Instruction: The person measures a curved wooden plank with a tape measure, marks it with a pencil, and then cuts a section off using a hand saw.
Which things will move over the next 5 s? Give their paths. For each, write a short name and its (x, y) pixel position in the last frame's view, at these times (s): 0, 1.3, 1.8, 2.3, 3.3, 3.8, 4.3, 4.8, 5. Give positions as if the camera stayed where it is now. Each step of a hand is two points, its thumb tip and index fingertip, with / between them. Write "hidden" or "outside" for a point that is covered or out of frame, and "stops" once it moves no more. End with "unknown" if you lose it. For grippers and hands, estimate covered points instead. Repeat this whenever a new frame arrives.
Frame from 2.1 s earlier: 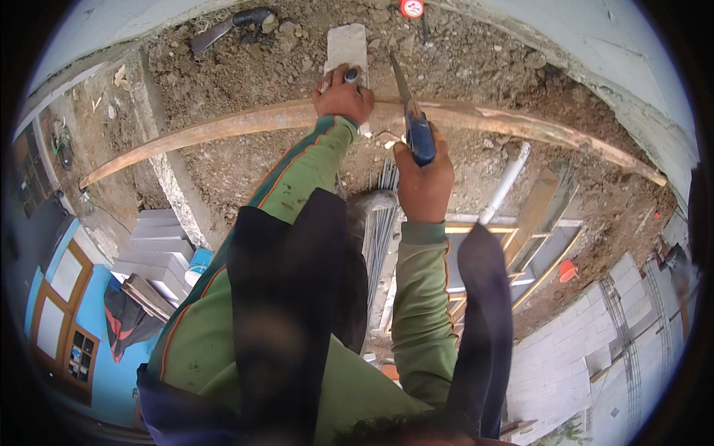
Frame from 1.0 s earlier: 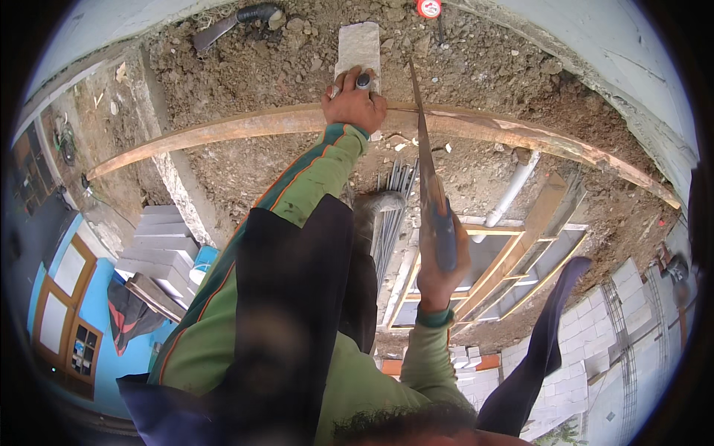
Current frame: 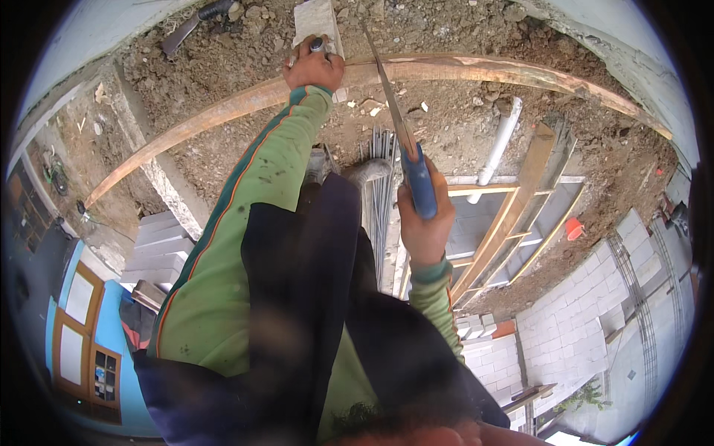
hand saw with blue handle: (404, 134) (380, 99) (409, 112) (427, 185) (392, 106) (402, 130) (411, 175) (432, 154) (416, 145)
long weathered wooden plank: (218, 114) (223, 102) (227, 98) (217, 108) (219, 108) (234, 100) (234, 107) (245, 99) (252, 97)
left hand: (332, 58)/(326, 40) (331, 65)/(329, 44) (346, 60)/(339, 38) (337, 57)/(329, 37) (339, 57)/(333, 35) (337, 52)/(332, 37) (320, 57)/(313, 48) (312, 57)/(309, 44) (314, 52)/(313, 36)
right hand: (407, 193)/(425, 161) (375, 167)/(396, 139) (412, 169)/(426, 150) (429, 259)/(455, 223) (381, 163)/(398, 143) (408, 187)/(421, 160) (415, 238)/(434, 208) (430, 203)/(447, 199) (421, 188)/(415, 189)

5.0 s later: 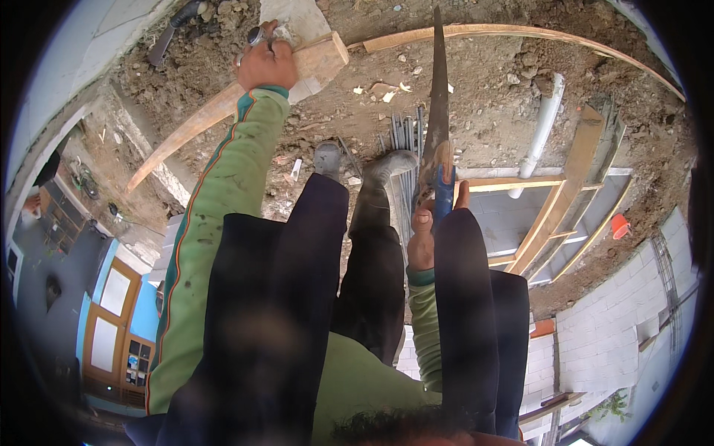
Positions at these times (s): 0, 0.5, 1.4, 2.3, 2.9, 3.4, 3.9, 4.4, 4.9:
hand saw with blue handle: (438, 132) (448, 72) (416, 74) stops
long weathered wooden plank: (221, 108) (218, 110) (220, 109) (206, 120) (277, 91) (352, 83) (403, 133) (413, 92) (410, 100)
orange-brown wooden plank section: (541, 33) (541, 33) (491, 91) (447, 104) (319, 102) (319, 102) (319, 102) (424, 87) (437, 93)
left hand: (279, 41)/(277, 24) (277, 35)/(273, 45) (289, 30)/(266, 22) (300, 94)/(281, 57) (493, 200)/(550, 139) (244, 125)/(224, 94) (353, 146)/(360, 104) (370, 109)/(364, 80) (367, 121)/(355, 83)
right hand: (448, 185)/(443, 184) (396, 66)/(416, 62) (418, 97)/(413, 84) (315, 135)/(323, 121) (248, 163)/(247, 161) (416, 87)/(410, 89) (434, 134)/(414, 111) (437, 98)/(425, 87) (441, 107)/(420, 76)

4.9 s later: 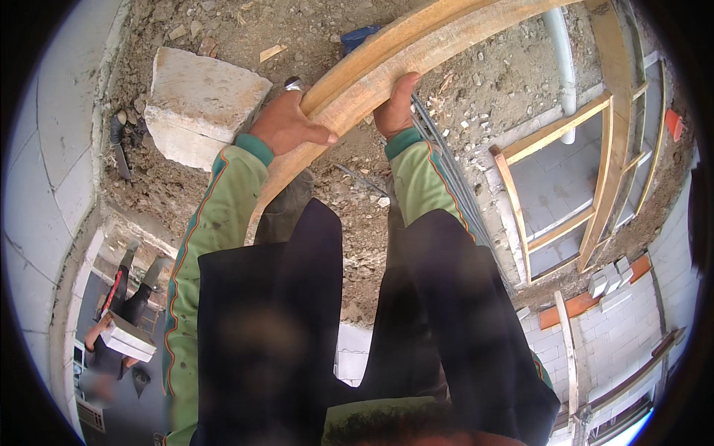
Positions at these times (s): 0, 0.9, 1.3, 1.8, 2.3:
hand saw with blue handle: (359, 38) (562, 244) (583, 290) (596, 291) (606, 292)
long weathered wooden plank: (379, 85) (434, 114) (654, 163) hidden hidden
orange-brown wooden plank section: (374, 54) (410, 64) hidden hidden hidden
left hand: (333, 140)/(306, 100) (289, 309)/(246, 270) outside/(342, 443) outside unknown
right hand: (420, 72)/(380, 49) (361, 88)/(382, 66) (535, 248)/(540, 241) (533, 295)/(529, 292) (570, 252)/(563, 244)

